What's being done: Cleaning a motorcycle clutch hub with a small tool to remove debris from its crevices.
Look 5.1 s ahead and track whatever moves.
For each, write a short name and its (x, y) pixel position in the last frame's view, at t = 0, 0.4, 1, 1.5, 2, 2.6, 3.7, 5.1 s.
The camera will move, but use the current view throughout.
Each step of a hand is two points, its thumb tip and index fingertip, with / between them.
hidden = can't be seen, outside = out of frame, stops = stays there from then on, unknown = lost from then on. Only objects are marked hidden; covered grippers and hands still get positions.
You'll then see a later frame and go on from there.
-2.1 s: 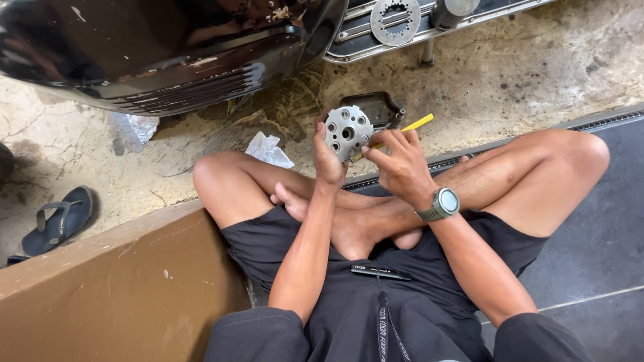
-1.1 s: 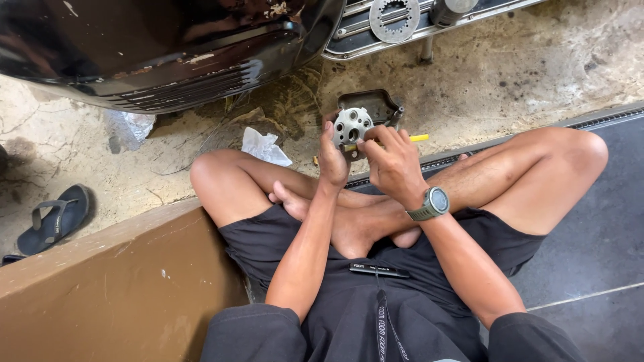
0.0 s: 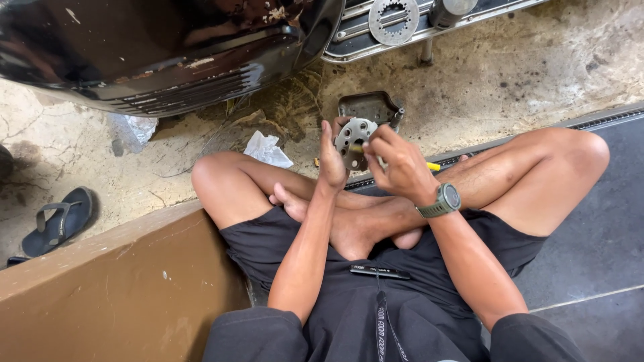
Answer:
small yellow-handled brush: (392, 158) (378, 158) (376, 157) (371, 162) (372, 161) (375, 152) (374, 148) (372, 146)
left hand: (320, 120)/(351, 119) (328, 121)/(349, 115) (333, 124)/(350, 117) (328, 126)/(342, 121) (329, 127)/(341, 120) (324, 124)/(343, 122) (335, 125)/(354, 131) (341, 128)/(360, 133)
right hand: (368, 152)/(371, 155) (361, 150)/(364, 153) (360, 146)/(364, 150) (354, 153)/(358, 157) (357, 153)/(360, 155) (360, 142)/(364, 146) (359, 136)/(360, 139) (357, 135)/(360, 139)

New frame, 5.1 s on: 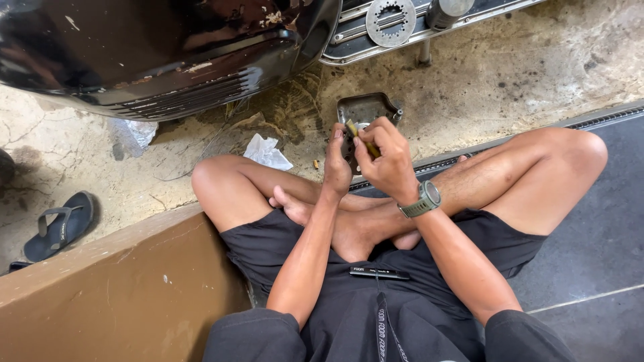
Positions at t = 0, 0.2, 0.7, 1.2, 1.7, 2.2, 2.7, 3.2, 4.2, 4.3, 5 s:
round perforated metal clutch hub: (350, 148) (358, 147) (354, 143) (360, 145) (354, 142) (354, 140) (361, 144) (363, 143) (367, 136) stops
small yellow-handled brush: (372, 149) (392, 132) (396, 133) (391, 133) (407, 116) (403, 127) (399, 137) (407, 131) (411, 121) (411, 120) (404, 120)
left hand: (341, 131)/(360, 135) (331, 132)/(348, 130) (322, 128)/(348, 124) (343, 129)/(356, 139) (322, 132)/(336, 122) (322, 125)/(346, 120) (335, 126)/(361, 124) (340, 127)/(365, 120) (347, 125)/(364, 115) (347, 124)/(364, 114) (348, 121)/(367, 106)
right hand: (357, 138)/(360, 142) (382, 122)/(380, 124) (386, 124)/(385, 123) (376, 124)/(378, 126) (408, 112)/(406, 110) (396, 123)/(395, 118) (379, 132)/(375, 129) (388, 129)/(383, 128) (393, 121)/(388, 119) (392, 121)/(388, 120) (385, 125)/(378, 126)

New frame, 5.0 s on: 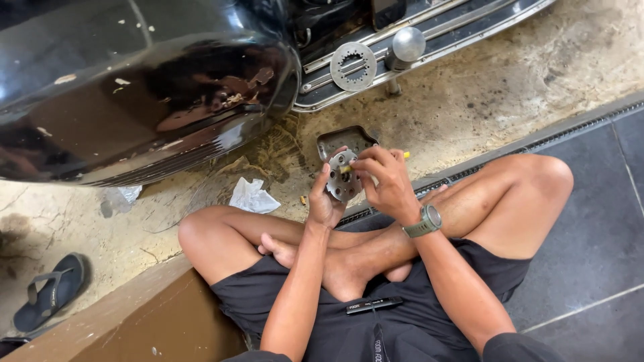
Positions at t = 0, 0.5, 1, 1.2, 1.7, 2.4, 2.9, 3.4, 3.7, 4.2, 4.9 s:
small yellow-handled brush: (374, 162) (370, 163) (518, 115) (369, 165) (375, 157) (379, 161) (380, 160) (376, 163) (380, 159) (365, 174) (367, 174)
right hand: (358, 169)/(351, 171) (360, 166)/(354, 167) (557, 148)/(558, 92) (357, 165)/(357, 158) (359, 159)/(355, 162) (363, 162)/(358, 164) (355, 161)/(353, 162) (353, 165)/(351, 167) (357, 161)/(354, 162) (342, 180)/(340, 182) (345, 180)/(343, 180)

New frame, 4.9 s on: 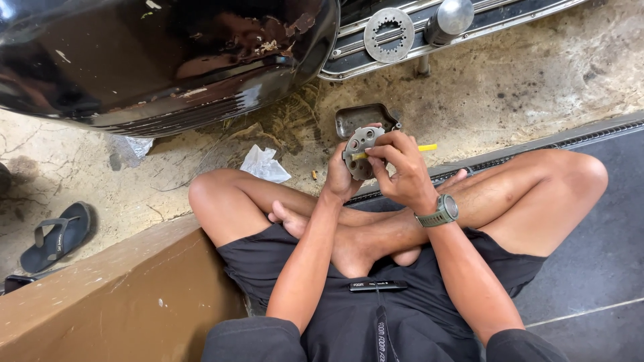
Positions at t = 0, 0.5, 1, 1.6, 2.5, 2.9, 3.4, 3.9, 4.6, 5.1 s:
round perforated metal clutch hub: (363, 153) (367, 153) (367, 153) (370, 156) (369, 161) stops
small yellow-handled brush: (393, 152) (406, 143) (398, 150) (409, 144) (400, 160) (406, 154) (397, 159) (409, 151) (397, 159) (421, 143)
left hand: (352, 137)/(374, 122) (352, 142)/(376, 123) (354, 141)/(378, 120) (357, 136)/(383, 126) (364, 144)/(385, 129) (363, 140)/(387, 131) (362, 141)/(384, 129) (362, 133)/(386, 132) stops
right hand: (370, 156)/(367, 156) (383, 145)/(379, 144) (374, 154)/(370, 153) (389, 139)/(384, 139) (375, 159)/(372, 160) (377, 153)/(379, 149) (371, 160)/(371, 159) (382, 146)/(381, 146) (368, 156)/(366, 158) (396, 133)/(396, 136)

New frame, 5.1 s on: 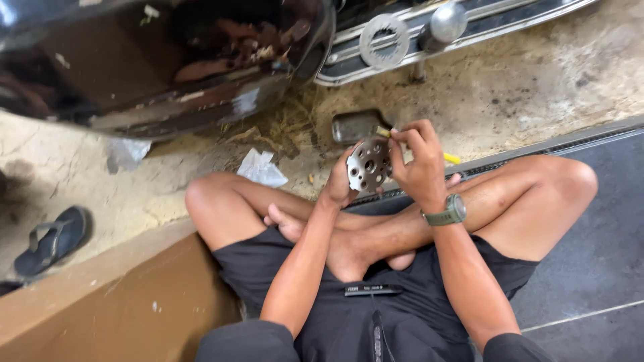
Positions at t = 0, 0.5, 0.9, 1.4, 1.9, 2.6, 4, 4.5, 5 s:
small yellow-handled brush: (418, 146) (548, 132) (393, 156) (415, 141) (408, 149) (397, 153) (410, 144) (418, 136) (409, 140)
right hand: (393, 136)/(393, 139) (564, 134)/(581, 133) (377, 151)/(380, 148) (389, 138)/(390, 137) (384, 149)/(382, 149) (368, 158)/(370, 157) (385, 146)/(385, 145) (392, 139)/(390, 138) (386, 141)/(387, 141)

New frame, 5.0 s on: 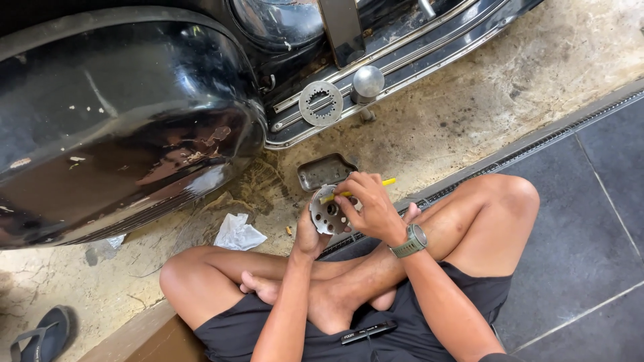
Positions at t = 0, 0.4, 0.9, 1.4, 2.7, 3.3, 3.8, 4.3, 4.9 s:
small yellow-handled brush: (357, 191) (354, 197) (375, 181) (357, 193) (360, 190) (365, 185) (367, 185) (348, 202) (347, 207)
left hand: (309, 194)/(329, 198) (313, 192)/(332, 196) (303, 193)/(330, 188) (302, 194)/(326, 191) (301, 192)/(325, 186) (304, 187)/(321, 183) (304, 187)/(328, 184) (311, 192)/(328, 182) (311, 190)/(325, 178)
right hand: (337, 196)/(337, 196) (333, 203)/(334, 205) (349, 184)/(352, 182) (332, 200)/(337, 200) (337, 193)/(338, 195) (340, 183)/(344, 187) (345, 181)/(347, 184) (324, 199)/(328, 204) (325, 201)/(329, 204)

